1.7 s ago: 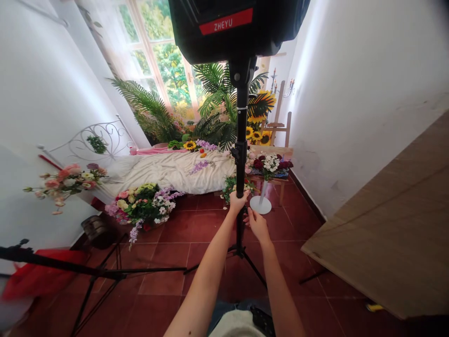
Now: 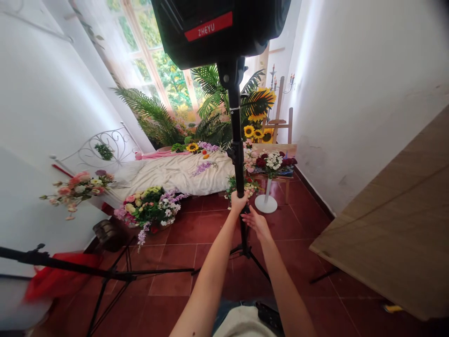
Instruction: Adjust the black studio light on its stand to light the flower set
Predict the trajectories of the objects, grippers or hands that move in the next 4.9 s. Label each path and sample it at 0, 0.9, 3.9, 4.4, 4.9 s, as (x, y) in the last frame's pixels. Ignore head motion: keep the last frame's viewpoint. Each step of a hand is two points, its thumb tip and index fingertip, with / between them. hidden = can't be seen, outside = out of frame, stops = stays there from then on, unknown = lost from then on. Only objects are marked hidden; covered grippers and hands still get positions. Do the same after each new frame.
black dome reflector lamp on tripod stand: (37, 258) (37, 258) (37, 258) outside outside
left hand: (250, 190)/(247, 198) (250, 190)/(247, 198) outside outside outside
right hand: (251, 206)/(248, 215) (248, 213)/(253, 206) unknown

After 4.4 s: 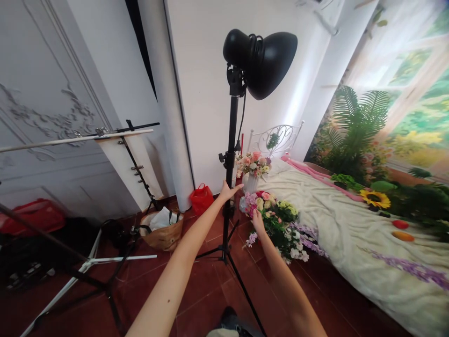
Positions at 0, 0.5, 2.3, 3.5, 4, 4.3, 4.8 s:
black dome reflector lamp on tripod stand: (230, 159) (230, 160) (231, 160) (231, 160) (232, 160) (231, 165) (228, 186)
left hand: (239, 184)/(232, 179) (236, 176)/(235, 180) (235, 158)/(234, 161) (236, 157)/(234, 161) (236, 157)/(234, 160) (236, 163)/(233, 166) (232, 186)/(230, 188)
right hand: (254, 215)/(256, 211) (234, 201)/(233, 199) (235, 206)/(231, 201) (233, 206)/(232, 203) (233, 209)/(234, 204) (232, 205)/(232, 203) (233, 204)/(232, 203)

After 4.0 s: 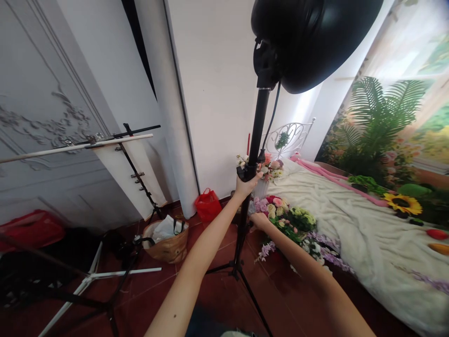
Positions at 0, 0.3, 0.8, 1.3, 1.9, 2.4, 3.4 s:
black dome reflector lamp on tripod stand: (249, 171) (248, 178) (245, 204) (243, 212) stops
left hand: (263, 173)/(258, 176) (261, 180)/(257, 183) (254, 207)/(250, 209) (251, 216)/(249, 216) stops
right hand: (252, 231)/(252, 223) (251, 226)/(249, 223) (251, 225)/(250, 222) (250, 227)/(249, 221) (253, 221)/(250, 224) (252, 217)/(250, 221) (256, 230)/(251, 220)

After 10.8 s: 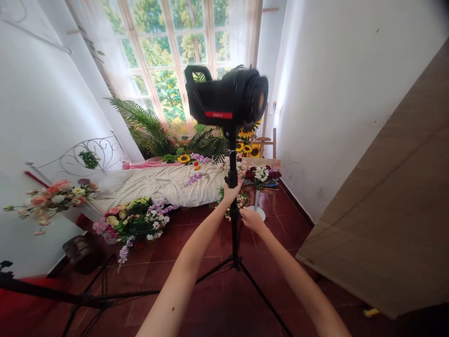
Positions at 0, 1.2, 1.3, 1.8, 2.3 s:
black ZHEYU studio light on tripod stand: (232, 176) (232, 194) stops
left hand: (241, 182)/(238, 184) (240, 200)/(237, 201) stops

